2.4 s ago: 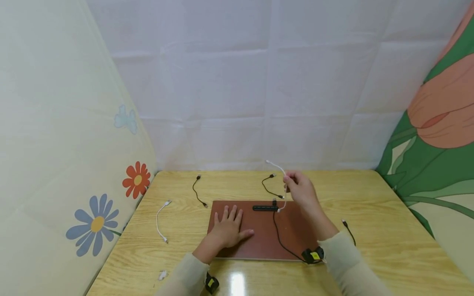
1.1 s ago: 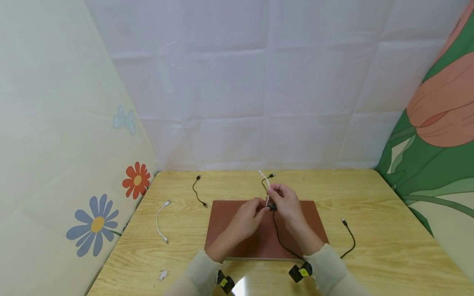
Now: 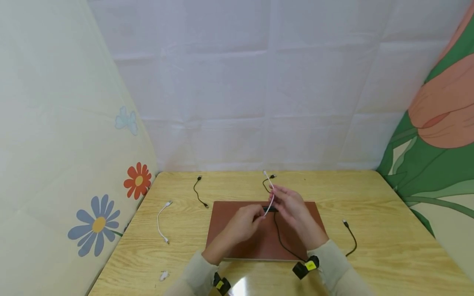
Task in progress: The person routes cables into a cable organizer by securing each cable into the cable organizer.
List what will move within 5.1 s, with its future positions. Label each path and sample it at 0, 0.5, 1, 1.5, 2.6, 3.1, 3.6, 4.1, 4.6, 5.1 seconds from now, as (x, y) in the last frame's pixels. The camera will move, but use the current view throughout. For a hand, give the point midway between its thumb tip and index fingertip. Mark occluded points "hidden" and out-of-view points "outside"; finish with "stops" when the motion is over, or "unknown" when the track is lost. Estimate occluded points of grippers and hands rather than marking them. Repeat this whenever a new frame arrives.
short white cable: (273, 196) (272, 201) (271, 206) (272, 213) (272, 220) (270, 222) (271, 224) (270, 225) (272, 227) (272, 229)
left hand: (267, 221) (266, 230) (266, 237) (267, 241) (265, 249) (266, 251) (267, 253) (268, 252) (271, 253) (273, 256)
right hand: (273, 189) (274, 185) (273, 186) (271, 189) (274, 197) (273, 201) (274, 203) stops

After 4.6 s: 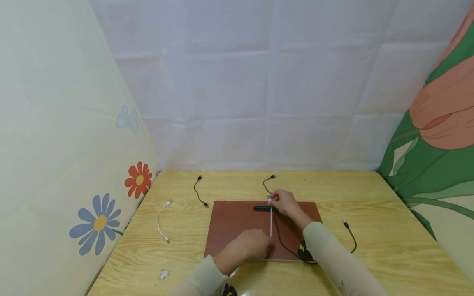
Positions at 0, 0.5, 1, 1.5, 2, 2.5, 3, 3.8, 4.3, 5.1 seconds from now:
short white cable: (271, 227) (272, 229) (274, 232) (275, 235) stops
short black cable: (265, 187) (265, 187) (265, 187) (265, 187) (265, 187) (265, 187) (265, 187) (270, 183) (279, 173) (284, 165)
left hand: (270, 253) (272, 256) (269, 257) (263, 250) (258, 252) (258, 255) (257, 250) (252, 229) (253, 229) unknown
right hand: (272, 204) (272, 205) (272, 205) (274, 203) (276, 197) (277, 192) (276, 195) (279, 195) (288, 182) (291, 173)

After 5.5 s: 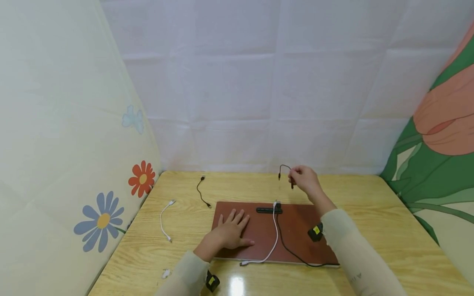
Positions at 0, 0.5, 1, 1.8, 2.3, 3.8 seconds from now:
short black cable: (286, 166) (290, 167) (287, 172) (282, 179) (275, 187) (260, 204)
right hand: (294, 173) (297, 175) (293, 179) (287, 187) (280, 195) (265, 203)

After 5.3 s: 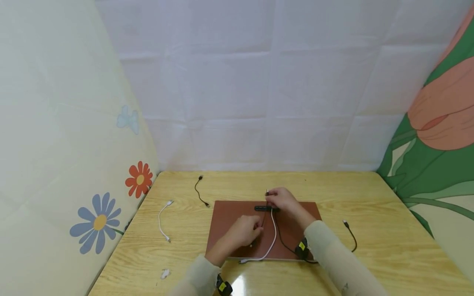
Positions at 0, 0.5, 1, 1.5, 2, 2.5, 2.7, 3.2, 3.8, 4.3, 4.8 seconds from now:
short black cable: (264, 216) (266, 217) (267, 217) (267, 219) (267, 219) (266, 220) (266, 221) (267, 223) (268, 225) stops
left hand: (263, 233) (265, 234) (266, 234) (266, 236) (266, 236) (266, 238) (265, 239) (267, 241) (263, 244) (264, 244) (257, 234)
right hand: (269, 198) (271, 200) (270, 203) (270, 203) (269, 204) (269, 204) (269, 204) (269, 204) (275, 201) (291, 207) (295, 212)

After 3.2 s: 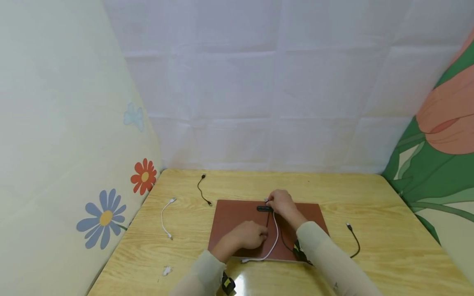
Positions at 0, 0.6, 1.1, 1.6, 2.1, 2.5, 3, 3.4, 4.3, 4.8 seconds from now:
left hand: (268, 242) (263, 244) (264, 245) (258, 234) (239, 209) (221, 193) (211, 188) (204, 188) (202, 199) (203, 203)
right hand: (270, 205) (276, 202) (292, 209) (296, 214) (295, 219) (295, 220) unknown

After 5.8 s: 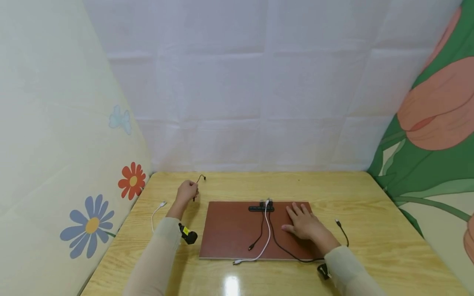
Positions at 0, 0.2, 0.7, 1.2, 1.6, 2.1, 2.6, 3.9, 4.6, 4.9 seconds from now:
short black cable: (197, 183) (200, 177) (207, 172) (217, 175) (226, 180) (239, 187) (249, 200) (256, 213) stops
left hand: (197, 187) (199, 183) (207, 178) (216, 183) (226, 188) (238, 194) (249, 205) (251, 230) (253, 237) (252, 239)
right hand: (287, 218) (287, 218) (287, 218) (287, 218) (280, 210) (259, 199) (260, 193) (263, 197) (263, 203) (262, 203)

